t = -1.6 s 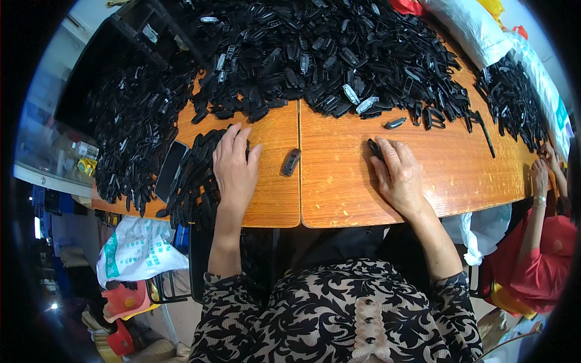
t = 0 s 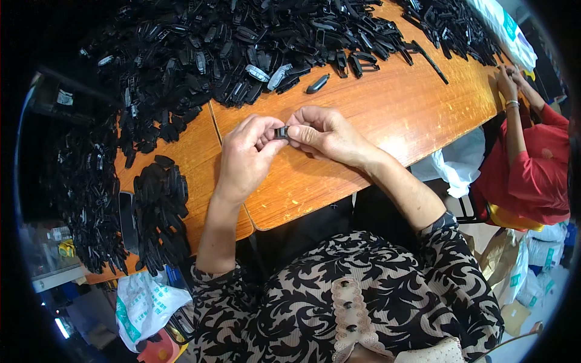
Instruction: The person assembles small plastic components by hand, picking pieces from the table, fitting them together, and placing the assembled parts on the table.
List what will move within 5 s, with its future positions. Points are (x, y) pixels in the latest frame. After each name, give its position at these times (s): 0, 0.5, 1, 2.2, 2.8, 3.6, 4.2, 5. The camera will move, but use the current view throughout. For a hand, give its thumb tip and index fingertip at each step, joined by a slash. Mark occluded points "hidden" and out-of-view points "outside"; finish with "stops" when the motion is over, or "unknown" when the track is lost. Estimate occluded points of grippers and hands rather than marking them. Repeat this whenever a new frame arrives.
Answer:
black oval clip body: (280, 133) (283, 139) (277, 153) (191, 163) stops
black slotted clip frame: (289, 132) (288, 138) (282, 152) hidden hidden hidden hidden hidden
black oval clip body: (318, 83) (318, 83) (318, 83) (266, 121) (271, 127) (285, 134) (289, 135) hidden
black slotted clip frame: hidden hidden hidden (301, 117) (297, 127) (291, 132) (295, 136) hidden
left hand: (284, 142)/(280, 126) (286, 145)/(282, 134) (281, 157)/(275, 147) (268, 129)/(265, 105) (269, 134)/(278, 108) (275, 135)/(282, 124) (276, 137)/(283, 126) (221, 107)/(222, 93)
right hand: (288, 129)/(288, 134) (285, 137)/(297, 145) (284, 148)/(295, 144) (299, 118)/(295, 121) (294, 133)/(295, 131) (292, 125)/(298, 136) (291, 130)/(291, 136) (340, 95)/(334, 87)

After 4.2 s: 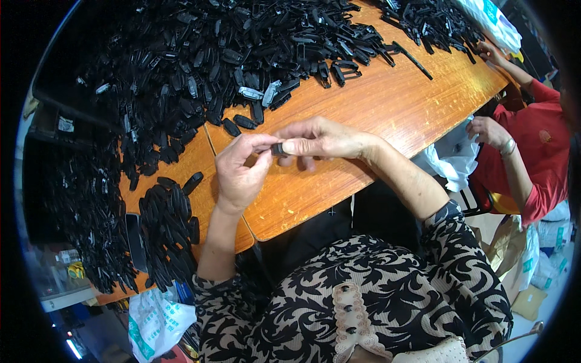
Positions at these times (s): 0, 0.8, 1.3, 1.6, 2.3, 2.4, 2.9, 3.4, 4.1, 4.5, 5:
black oval clip body: (231, 127) (231, 127) (243, 135) (257, 141) (272, 148) (274, 148) (274, 152) (239, 134) hidden hidden hidden
black slotted clip frame: hidden hidden (286, 132) (277, 136) (277, 147) (279, 147) (280, 152) hidden hidden hidden hidden
black oval clip body: (244, 122) (244, 122) (244, 122) (244, 122) (244, 122) (244, 122) (244, 122) (244, 122) (250, 135) (272, 144) (273, 143)
black slotted clip frame: hidden hidden (315, 106) (315, 106) (315, 106) (315, 106) (315, 106) (308, 110) (287, 123) (282, 135) (279, 144)
left hand: (268, 152)/(272, 141) (214, 128)/(214, 115) (242, 140)/(243, 127) (267, 150)/(260, 135) (279, 155)/(271, 143) (282, 156)/(273, 144) (287, 162)/(280, 149) (235, 134)/(234, 129) (247, 138)/(248, 123) (265, 146)/(270, 137) (265, 148)/(270, 142)
right hand: (280, 144)/(281, 150) (325, 105)/(318, 98) (284, 140)/(282, 129) (278, 137)/(276, 143) (277, 144)/(280, 154) (278, 144)/(281, 154) (276, 146)/(283, 154) (302, 119)/(310, 104) (290, 128)/(297, 123) (284, 133)/(286, 143) (281, 144)/(285, 152)

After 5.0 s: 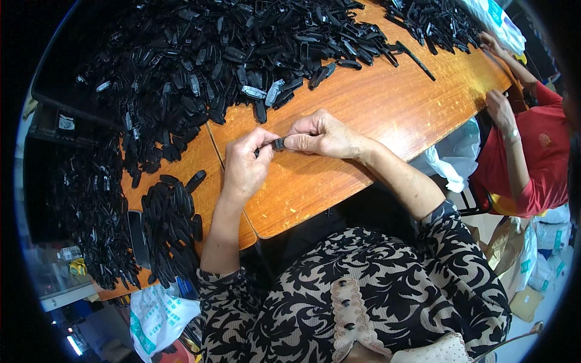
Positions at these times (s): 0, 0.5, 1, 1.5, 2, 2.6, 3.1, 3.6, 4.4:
black oval clip body: (278, 144) (269, 151) (252, 157) hidden hidden hidden hidden hidden hidden
black slotted clip frame: (283, 143) (274, 151) hidden hidden hidden hidden hidden hidden hidden
black oval clip body: (260, 111) (260, 111) (260, 111) (258, 120) (255, 129) (272, 143) (292, 141) (293, 147) (283, 148)
black slotted clip frame: hidden hidden hidden (304, 112) (298, 123) (310, 132) (304, 141) (298, 146) hidden
left hand: (269, 146)/(274, 140) (268, 149)/(279, 142) (251, 169)/(256, 153) (249, 115)/(263, 103) (247, 140)/(256, 116) (275, 153)/(274, 130) (298, 151)/(295, 136) (300, 153)/(299, 137) (297, 166)/(298, 139)
right hand: (284, 143)/(289, 151) (275, 150)/(282, 146) (300, 111)/(300, 101) (315, 111)/(297, 101) (306, 123)/(299, 111) (307, 139)/(311, 127) (306, 140)/(303, 150) (296, 143)/(307, 156) (293, 141)/(300, 157)

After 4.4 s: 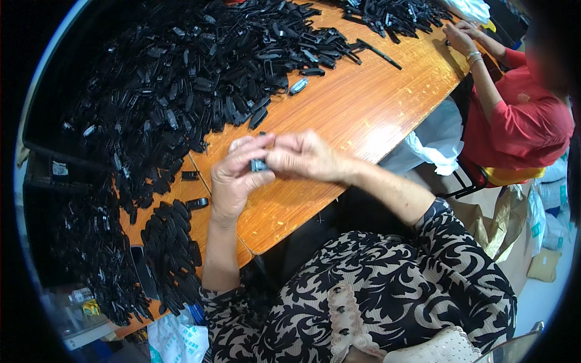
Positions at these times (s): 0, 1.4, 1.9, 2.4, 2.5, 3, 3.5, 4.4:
black oval clip body: hidden (266, 158) (266, 166) (273, 168) (276, 174) (267, 172) (236, 184) (201, 188)
black oval clip body: hidden (271, 139) (271, 139) (271, 139) (271, 139) (271, 139) (271, 139) (261, 151)
black slotted clip frame: hidden (287, 100) (287, 100) (287, 100) (287, 100) (287, 100) (287, 100) (277, 139)
left hand: (276, 180)/(273, 154) (273, 169)/(271, 152) (274, 171)/(274, 156) (284, 175)/(282, 156) (287, 182)/(286, 163) (277, 183)/(278, 164) (238, 198)/(241, 182) (265, 157)/(255, 136)
right hand: (267, 156)/(278, 171) (279, 155)/(279, 153) (274, 163)/(289, 170) (278, 167)/(282, 165) (282, 174)/(287, 179) (273, 170)/(294, 186) (285, 122)/(289, 118) (279, 139)/(281, 142)

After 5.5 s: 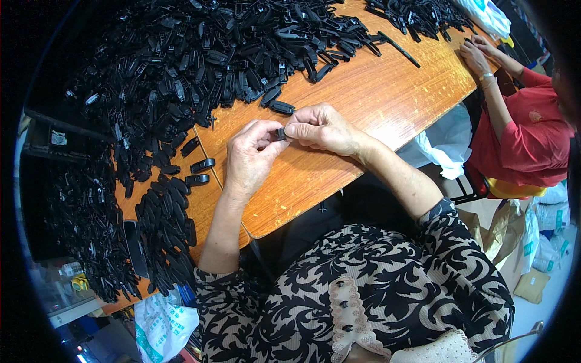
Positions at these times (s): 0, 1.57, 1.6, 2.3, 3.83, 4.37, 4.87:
black oval clip body: (280, 133) (289, 139) (289, 140) (291, 148) hidden hidden hidden
black oval clip body: (281, 107) (281, 107) (281, 107) (281, 107) (281, 140) (273, 144) (266, 144)
black slotted clip frame: (285, 132) (295, 139) (294, 140) (298, 148) hidden hidden hidden
left hand: (281, 144)/(280, 130) (288, 142)/(290, 131) (288, 143)/(290, 131) (290, 155)/(293, 135) (270, 141)/(280, 130) (264, 145)/(275, 134) (286, 146)/(284, 122)
right hand: (286, 131)/(289, 141) (294, 135)/(298, 144) (294, 136)/(299, 145) (296, 146)/(293, 162) (287, 137)/(290, 146) (276, 145)/(291, 151) (275, 136)/(283, 146)

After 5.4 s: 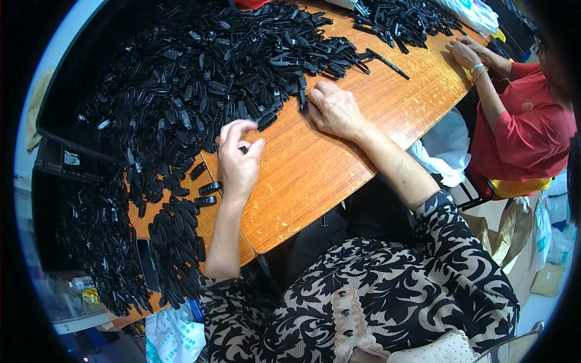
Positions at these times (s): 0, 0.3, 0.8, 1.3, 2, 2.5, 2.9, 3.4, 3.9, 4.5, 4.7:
black oval clip body: hidden hidden (273, 160) (272, 163) (274, 165) (289, 169) (229, 185) hidden hidden hidden hidden
black slotted clip frame: hidden (288, 130) (280, 154) (286, 151) (278, 164) (293, 168) hidden hidden hidden hidden hidden
black slotted clip frame: hidden (279, 126) (279, 129) (279, 129) (279, 129) (279, 129) (277, 129) (289, 132) (288, 142) (251, 168) (253, 170)
black oval clip body: (197, 171) (197, 171) (197, 171) (197, 171) (197, 171) (197, 171) (197, 171) (197, 171) (221, 170) (251, 170) (250, 171)
left hand: (259, 137)/(256, 126) (263, 135)/(265, 128) (277, 165)/(274, 156) (279, 172)/(274, 162) (282, 172)/(277, 161) (293, 174)/(294, 161) (229, 194)/(221, 186) (193, 209)/(181, 206) (222, 168)/(216, 165) (262, 175)/(253, 163) (261, 178)/(254, 164)
right hand: (311, 107)/(316, 101) (294, 133)/(299, 130) (280, 156)/(285, 159) (293, 147)/(293, 157) (277, 163)/(292, 169) (295, 174)/(295, 176) (284, 140)/(284, 123) (291, 142)/(297, 132) (301, 144)/(298, 133) (252, 163)/(254, 169) (254, 169)/(259, 177)

